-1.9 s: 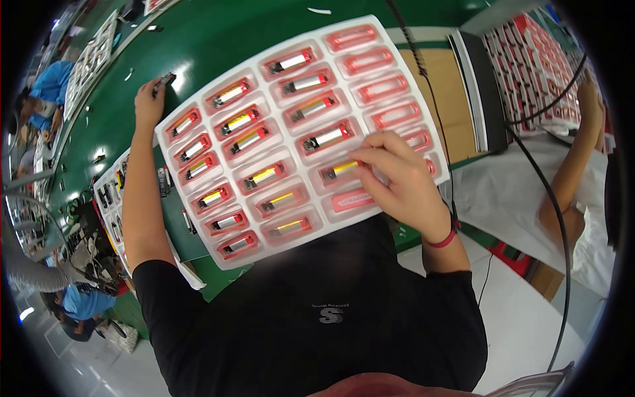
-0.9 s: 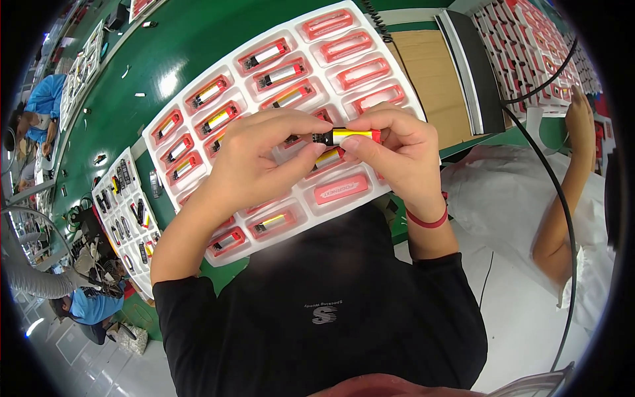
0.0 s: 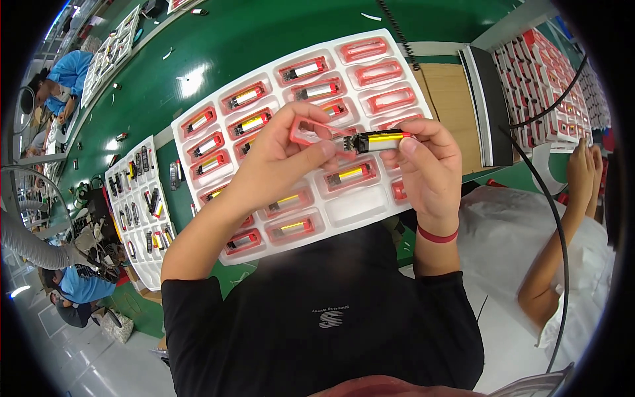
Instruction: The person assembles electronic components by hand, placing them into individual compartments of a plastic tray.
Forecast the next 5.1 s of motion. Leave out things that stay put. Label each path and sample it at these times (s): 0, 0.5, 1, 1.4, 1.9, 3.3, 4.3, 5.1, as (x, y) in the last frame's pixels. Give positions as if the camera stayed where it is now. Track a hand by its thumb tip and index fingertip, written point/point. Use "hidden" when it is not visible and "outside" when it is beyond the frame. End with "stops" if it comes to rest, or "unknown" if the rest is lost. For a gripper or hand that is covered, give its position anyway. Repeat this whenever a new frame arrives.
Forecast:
battery module with red cap: (379, 141) (345, 136) hidden hidden hidden (358, 205) stops
red plastic shell: (319, 137) (341, 137) (341, 137) (362, 156) (341, 163) (359, 205) stops
battery module with red cap: hidden hidden hidden (121, 131) (121, 131) (269, 71) (408, 51) (334, 70)
red plastic shell: (363, 49) (363, 49) (363, 49) (363, 49) (363, 49) (363, 49) (369, 47) (335, 79)
left hand: (325, 146)/(328, 118) (320, 154)/(344, 117) (327, 155)/(343, 127) (326, 172)/(338, 145) (305, 173)/(320, 145) (270, 84)/(263, 64) (362, 52)/(364, 44) (331, 97)/(339, 55)
right hand: (406, 144)/(402, 124) (366, 141)/(369, 122) (362, 141)/(365, 114) (378, 157)/(368, 138) (346, 163)/(339, 142) (345, 98)/(342, 60) (416, 66)/(410, 53) (368, 69)/(365, 55)

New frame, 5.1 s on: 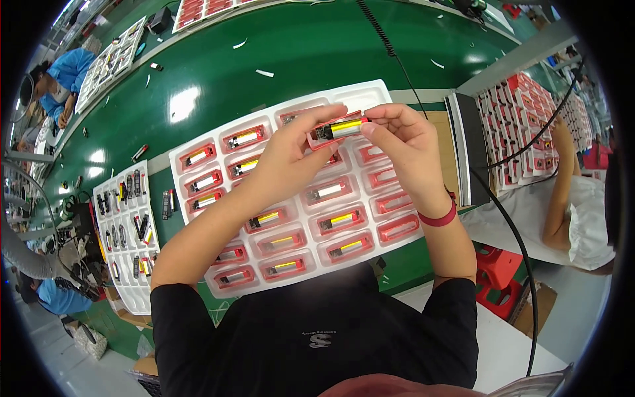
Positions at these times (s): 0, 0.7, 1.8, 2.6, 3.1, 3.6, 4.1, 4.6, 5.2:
battery module with red cap: (340, 129) (341, 128) (359, 103) stops
red plastic shell: (336, 132) (339, 127) (361, 104) stops
silver battery module with red cap: (140, 153) (140, 153) hidden (338, 138) (358, 136) (415, 120) (423, 116) (352, 142) (355, 143)
red plastic shell: (371, 123) (371, 123) (371, 123) (371, 123) (371, 123) (371, 123) (363, 103) (345, 143) (350, 135)
left hand: (330, 149)/(341, 109) (340, 143)/(350, 116) (168, 127)/(168, 112) (325, 148)/(333, 119) (334, 153)/(344, 127) (358, 126)/(368, 106) (353, 122)/(357, 96) (340, 160)/(351, 123) (347, 154)/(358, 127)
right hand: (367, 126)/(365, 111) (365, 129)/(365, 114) (375, 99)/(374, 95) (352, 144)/(343, 116) (375, 130)/(360, 123) (414, 120)/(410, 110) (432, 114)/(426, 102) (370, 144)/(371, 129) (371, 149)/(371, 129)

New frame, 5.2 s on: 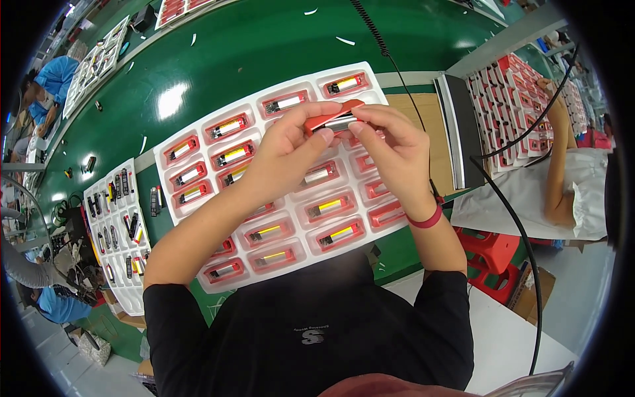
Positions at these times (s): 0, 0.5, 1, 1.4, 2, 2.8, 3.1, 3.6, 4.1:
silver battery module with red cap: (337, 122) (359, 109) (374, 101) (382, 96) (374, 99) (356, 106) stops
red plastic shell: (333, 116) (354, 128) (367, 94) (381, 96) (374, 99) (359, 105) stops
battery module with red cap: hidden (110, 274) (110, 274) (105, 263) (94, 241) (345, 134) (355, 134) (377, 139) (378, 141)
left hand: (331, 136)/(342, 108) (326, 138)/(335, 115) (246, 175)/(249, 156) (111, 266)/(110, 264) (84, 232)/(83, 224) (321, 156)/(337, 125) (331, 150)/(345, 121) (346, 149)/(361, 135) (347, 149)/(362, 137)
right hand: (356, 129)/(355, 109) (374, 136)/(366, 115) (387, 102)/(381, 91) (395, 90)/(390, 88) (378, 100)/(373, 91) (369, 123)/(362, 125) (376, 131)/(369, 119) (395, 139)/(390, 127) (393, 146)/(389, 131)

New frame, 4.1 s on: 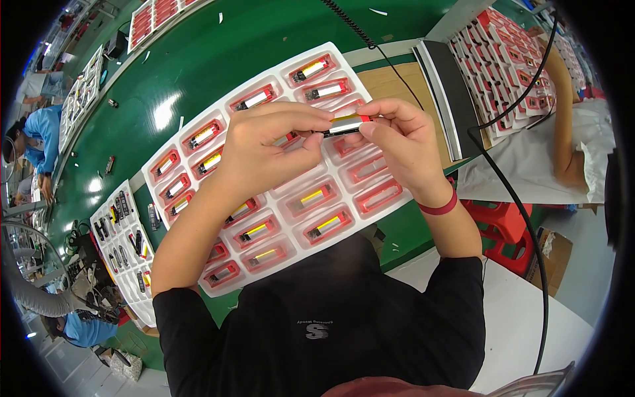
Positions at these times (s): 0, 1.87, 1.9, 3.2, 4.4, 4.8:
battery module with red cap: (345, 124) (300, 113) (300, 112) hidden (328, 122) (328, 122)
red plastic shell: hidden (300, 115) (300, 115) (309, 126) (328, 122) (328, 122)
left hand: (313, 138)/(326, 123) (296, 133)/(306, 93) (296, 132)/(307, 93) (279, 147)/(287, 117) (182, 308)/(173, 303) (171, 306)/(169, 306)
right hand: (365, 126)/(358, 111) (322, 112)/(320, 97) (323, 111)/(320, 96) (327, 132)/(304, 110) (401, 67)/(385, 72) (351, 63)/(338, 73)

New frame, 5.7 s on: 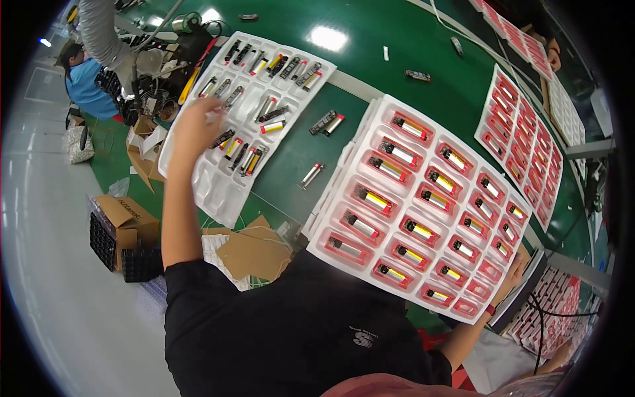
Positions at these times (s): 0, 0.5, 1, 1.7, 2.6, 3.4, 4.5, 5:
battery module with red cap: (418, 75) (418, 75) (418, 75) (418, 75) (418, 75) (479, 139) (564, 243) (561, 232)
pair of battery modules: (327, 123) (340, 120) (189, 91) (189, 111) stops
silver battery module with red cap: (312, 176) (312, 176) (312, 176) (312, 176) (317, 173) (222, 109) hidden hidden
left hand: (233, 114)/(229, 104) (342, 131)/(333, 122) (196, 94)/(193, 93) (208, 130)/(205, 131) (315, 182)/(309, 170) (231, 111)/(230, 97) (477, 209)/(486, 205) (487, 273)/(491, 268)

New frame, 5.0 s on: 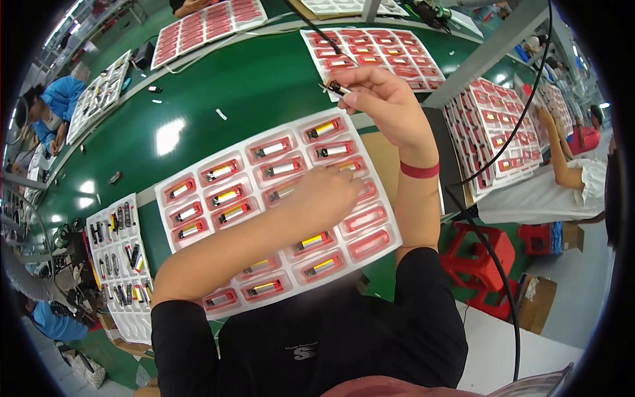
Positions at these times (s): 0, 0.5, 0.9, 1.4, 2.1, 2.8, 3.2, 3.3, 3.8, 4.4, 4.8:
battery module with red cap: (339, 90) (326, 100) (288, 134) (271, 148) hidden hidden hidden hidden (334, 169) (336, 199) (336, 199)
red plastic shell: (365, 191) (281, 145) (260, 148) (268, 151) (276, 140) (273, 139) (253, 176) (246, 189) (337, 169) (336, 199) (336, 199)
left hand: (350, 199)/(351, 190) (281, 164)/(290, 136) (267, 164)/(263, 128) (272, 165)/(278, 127) (277, 153)/(284, 125) (262, 160)/(263, 136) (252, 186)/(252, 163) (252, 203)/(256, 179) (107, 278)/(99, 265) (121, 297)/(116, 295) (118, 299)/(115, 298)
right hand: (350, 97)/(338, 75) (337, 114)/(329, 93) (312, 139)/(306, 129) (307, 152)/(291, 145) (304, 145)/(289, 133) (314, 127)/(298, 111) (294, 162)/(282, 146) (287, 171)/(277, 152) (365, 165)/(359, 154) (364, 156)/(361, 145) (189, 129)/(184, 121)

